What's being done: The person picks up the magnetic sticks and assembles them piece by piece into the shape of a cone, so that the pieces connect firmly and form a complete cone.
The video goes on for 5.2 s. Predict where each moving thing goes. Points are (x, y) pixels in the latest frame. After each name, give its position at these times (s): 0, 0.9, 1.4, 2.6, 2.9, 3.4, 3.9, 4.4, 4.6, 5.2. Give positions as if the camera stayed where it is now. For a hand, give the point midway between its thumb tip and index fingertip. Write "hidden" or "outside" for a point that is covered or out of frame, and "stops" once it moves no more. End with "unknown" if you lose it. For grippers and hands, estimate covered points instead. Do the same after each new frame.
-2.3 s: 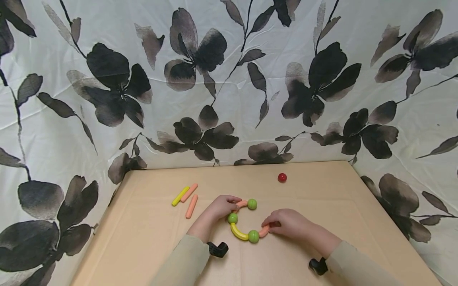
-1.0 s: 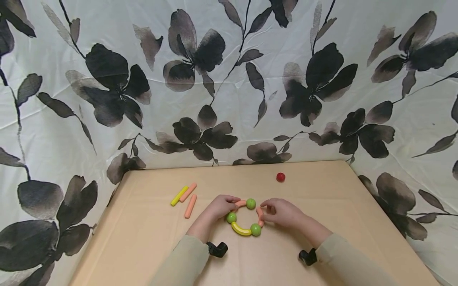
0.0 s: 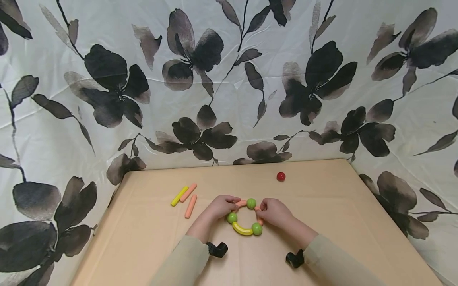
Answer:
straight pink magnetic stick: (191, 207) (191, 207) (191, 207) (191, 207) (190, 207) (191, 198) (198, 195) (224, 190) (234, 188) (247, 188)
left hand: (239, 205) (236, 211) (235, 212) (185, 201) (189, 201) (189, 196) (198, 193) (224, 187) (234, 184) (246, 185)
right hand: (258, 214) (255, 212) (253, 209) (255, 208) stops

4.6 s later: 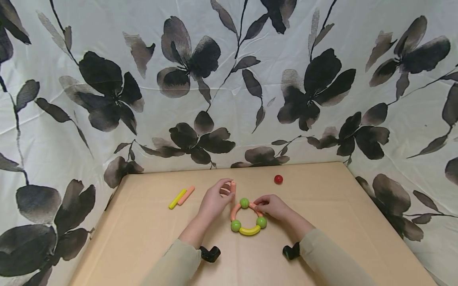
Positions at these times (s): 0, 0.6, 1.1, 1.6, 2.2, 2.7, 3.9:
straight pink magnetic stick: (233, 191) (245, 191) stops
left hand: (232, 188) (244, 188) (243, 187) (228, 187) (190, 189) (182, 195) (195, 196)

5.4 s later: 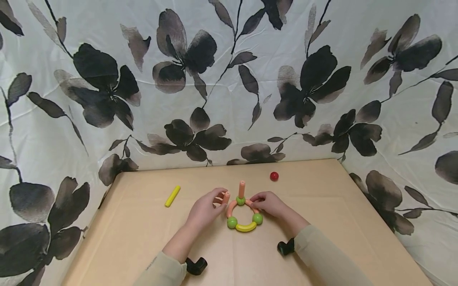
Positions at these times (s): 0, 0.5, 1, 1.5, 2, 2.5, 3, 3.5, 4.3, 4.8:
ring of curved magnetic sticks and green balls: (244, 215) (244, 215) (244, 215) (244, 215) (244, 215) (243, 215) (241, 216) (235, 212) stops
straight pink magnetic stick: (225, 199) (234, 210) (235, 211) (234, 212) (234, 212) (233, 206) (232, 203) (229, 196) stops
left hand: (226, 199) (235, 208) (235, 209) (229, 222) (232, 226) (228, 218) (226, 214) (221, 203) (214, 196) (185, 190)
right hand: (249, 205) (249, 205) (249, 205) (249, 205) (249, 205) (250, 207) (249, 214) (244, 216) stops

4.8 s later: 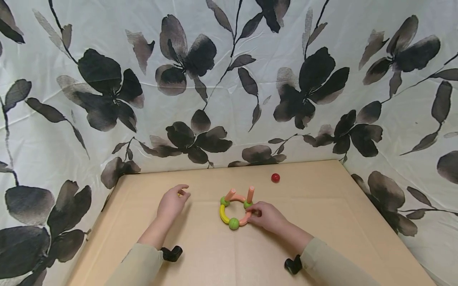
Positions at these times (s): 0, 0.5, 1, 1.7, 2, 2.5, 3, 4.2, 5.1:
straight yellow magnetic stick: (176, 195) (177, 192) (177, 193) (181, 194) (185, 197) (201, 204) (221, 208) (235, 210) (235, 212)
left hand: (187, 191) (175, 192) (174, 194) (180, 195) (184, 197) (201, 205) (221, 207) (232, 209) (223, 213)

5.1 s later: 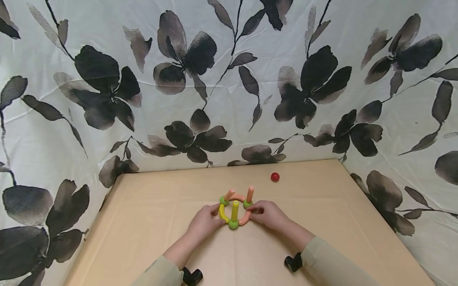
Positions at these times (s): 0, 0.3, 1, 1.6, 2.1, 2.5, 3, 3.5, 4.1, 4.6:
red magnetic ball: (275, 177) (275, 177) (275, 177) (274, 177) (274, 176) (270, 175) (257, 178) (251, 185) stops
left hand: (222, 214) (222, 214) (222, 214) (223, 213) (222, 214) (222, 214) (221, 217) (220, 217) (221, 216) (216, 205)
right hand: (246, 214) (249, 212) (275, 182) (274, 175) (272, 176) (267, 175) (255, 177) (249, 185) stops

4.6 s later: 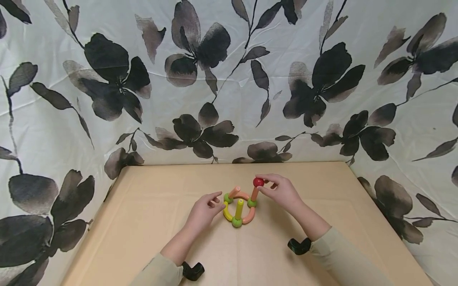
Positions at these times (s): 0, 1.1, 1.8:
straight pink magnetic stick: (255, 194) (249, 199) (247, 200)
red magnetic ball: (258, 183) (243, 189) (241, 191)
left hand: (222, 200) (236, 195) (235, 195)
right hand: (256, 183) (240, 190) (236, 191)

